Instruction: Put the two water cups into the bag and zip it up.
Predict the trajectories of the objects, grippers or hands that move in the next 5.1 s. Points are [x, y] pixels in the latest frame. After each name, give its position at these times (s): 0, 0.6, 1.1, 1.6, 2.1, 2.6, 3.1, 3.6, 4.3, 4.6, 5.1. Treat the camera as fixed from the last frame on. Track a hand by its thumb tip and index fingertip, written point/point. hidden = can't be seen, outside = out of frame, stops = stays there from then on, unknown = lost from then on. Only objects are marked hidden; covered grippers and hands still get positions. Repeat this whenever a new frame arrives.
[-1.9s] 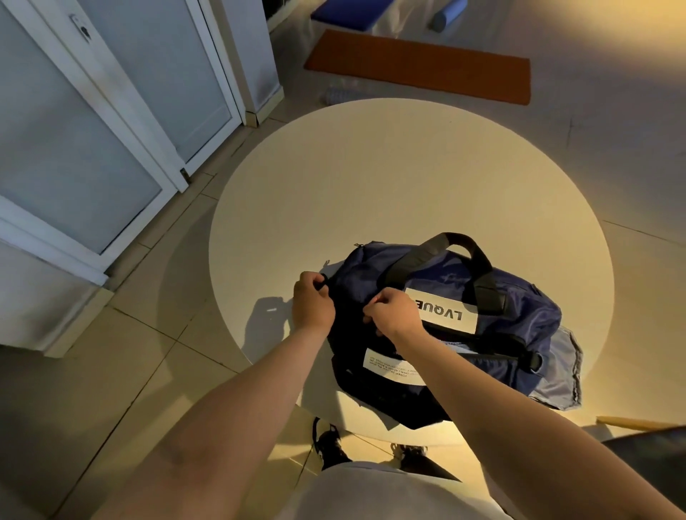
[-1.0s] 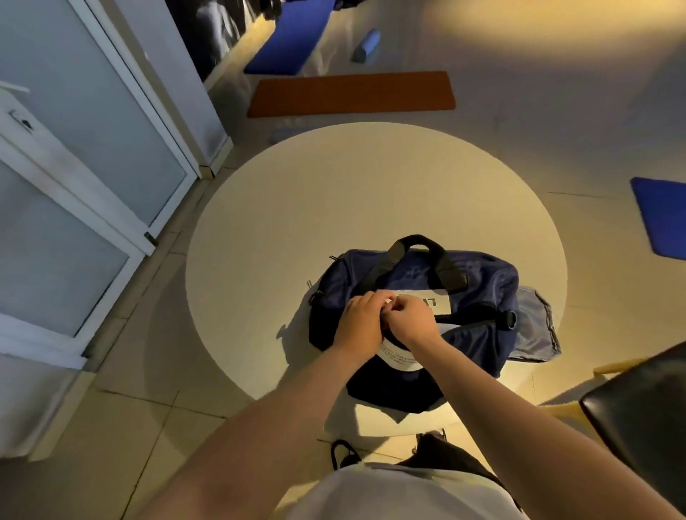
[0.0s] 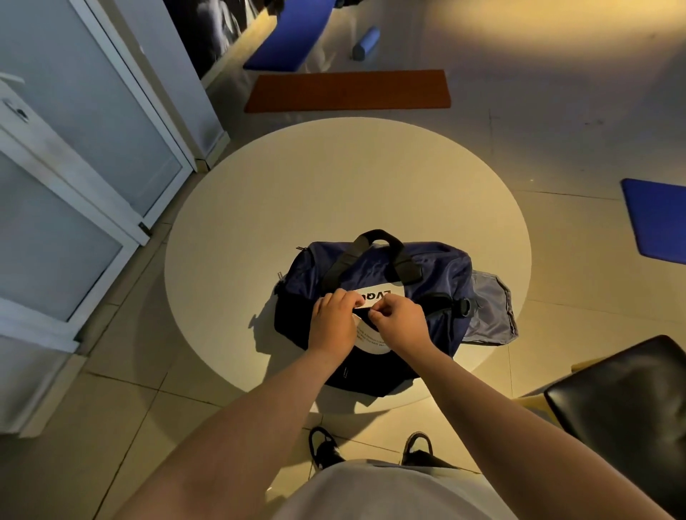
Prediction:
navy blue duffel bag: [377, 313] [377, 310] [371, 312] [376, 308] [388, 304] [382, 299] [385, 295] [386, 296] [387, 296] [415, 288] [404, 290]
left hand: [351, 312]/[361, 298] [383, 319]/[397, 302] [360, 311]/[373, 296] [423, 305]/[419, 303] [473, 316]/[475, 287] [463, 307]/[467, 288] [459, 304]/[462, 286] [469, 282]/[465, 272] [482, 267]/[477, 255] [484, 257]/[472, 252] [466, 277]/[467, 256]
right hand: [372, 310]/[371, 313] [390, 310]/[390, 311] [444, 298]/[443, 304] [457, 305]/[457, 308] [494, 300]/[488, 310] [488, 331]/[487, 317] [494, 327]/[484, 315] [483, 318]/[479, 307] [491, 299]/[483, 289] [496, 284]/[497, 268] [472, 262]/[457, 252]

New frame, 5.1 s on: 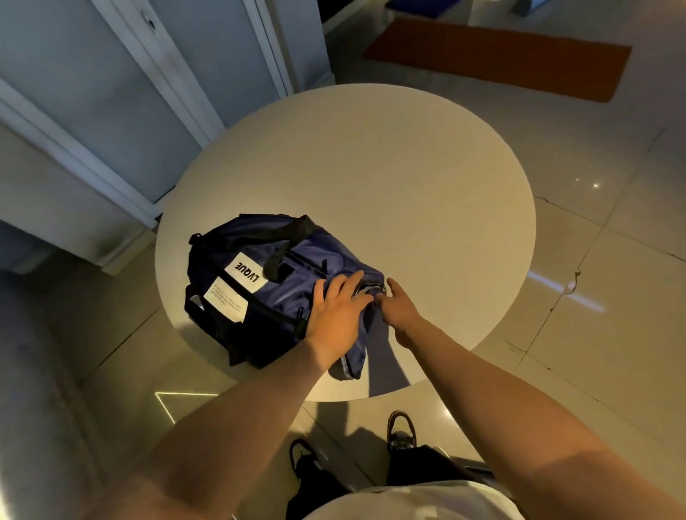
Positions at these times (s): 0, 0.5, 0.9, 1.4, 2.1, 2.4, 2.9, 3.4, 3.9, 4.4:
left hand: [350, 308]/[371, 288] [353, 296]/[368, 277] [359, 294]/[370, 285] [351, 291]/[369, 274] [355, 289]/[366, 276] [359, 290]/[362, 281] [357, 285]/[362, 274] [352, 289]/[357, 285] [328, 324]/[331, 322] [333, 315]/[334, 311]
right hand: [382, 297]/[378, 279] [378, 296]/[382, 289] [380, 301]/[381, 292] [387, 296]/[384, 290] [363, 297]/[361, 287] [370, 294]/[369, 288] [379, 275]/[353, 283] [358, 280]/[351, 278] [363, 279]/[357, 273] [350, 301]/[336, 317]

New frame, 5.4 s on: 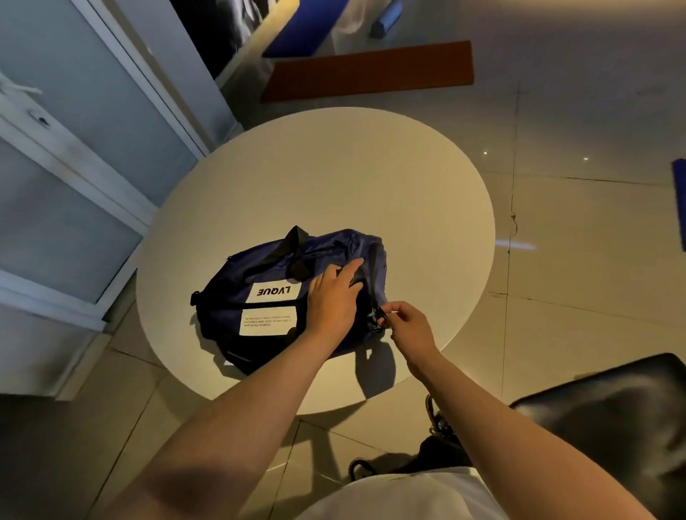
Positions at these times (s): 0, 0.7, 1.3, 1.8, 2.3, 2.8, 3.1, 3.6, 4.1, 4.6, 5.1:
navy blue duffel bag: [292, 298] [290, 296] [291, 296] [293, 294] [292, 291] [287, 296] [275, 308] [284, 305] [287, 295] [267, 297] [275, 273]
left hand: [357, 280]/[355, 255] [374, 294]/[386, 294] [360, 300]/[376, 284] [364, 317]/[379, 309] [351, 315]/[369, 303] [359, 310]/[378, 294] [323, 319]/[324, 288] [231, 317]/[230, 296] [240, 306]/[247, 286] [215, 309]/[220, 281] [239, 273]/[255, 246]
right hand: [390, 318]/[379, 314] [402, 315]/[392, 313] [390, 334]/[376, 331] [397, 327]/[383, 327] [395, 343]/[383, 338] [382, 305]/[372, 308] [343, 291]/[336, 281] [263, 304]/[261, 291] [266, 280]/[272, 269] [212, 308]/[236, 289] [249, 256]/[257, 254]

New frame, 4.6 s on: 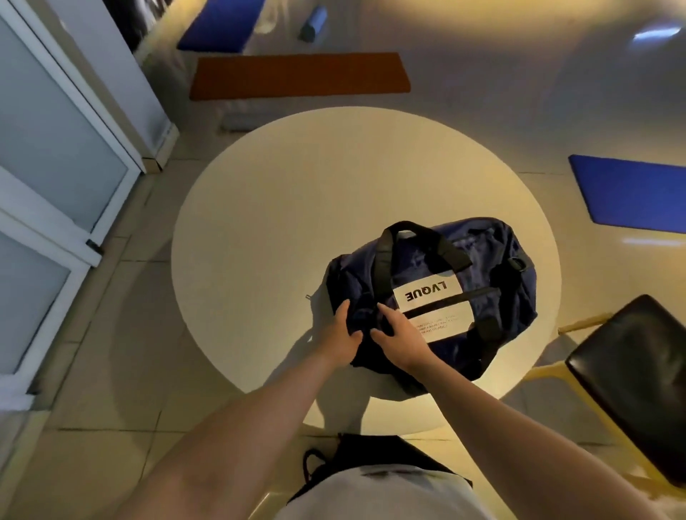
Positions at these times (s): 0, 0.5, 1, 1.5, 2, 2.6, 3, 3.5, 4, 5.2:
navy blue duffel bag: [434, 302] [452, 275] [448, 270] [451, 261] [451, 259] [453, 260] [452, 260] [449, 263] [446, 264] [430, 273]
left hand: [360, 329]/[346, 298] [397, 282]/[406, 251] [389, 261]/[395, 246] [400, 221]/[411, 212] [396, 214]/[408, 210] [399, 210]/[403, 212] [379, 227]/[392, 224] [362, 243]/[369, 234] [343, 284]/[353, 284] [362, 278]/[366, 259]
right hand: [371, 327]/[379, 302] [410, 261]/[404, 259] [414, 273]/[407, 265] [408, 252]/[405, 246] [404, 223]/[403, 206] [409, 228]/[412, 215] [410, 224]/[413, 213] [386, 233]/[388, 235] [393, 230]/[389, 229] [456, 280]/[467, 257]

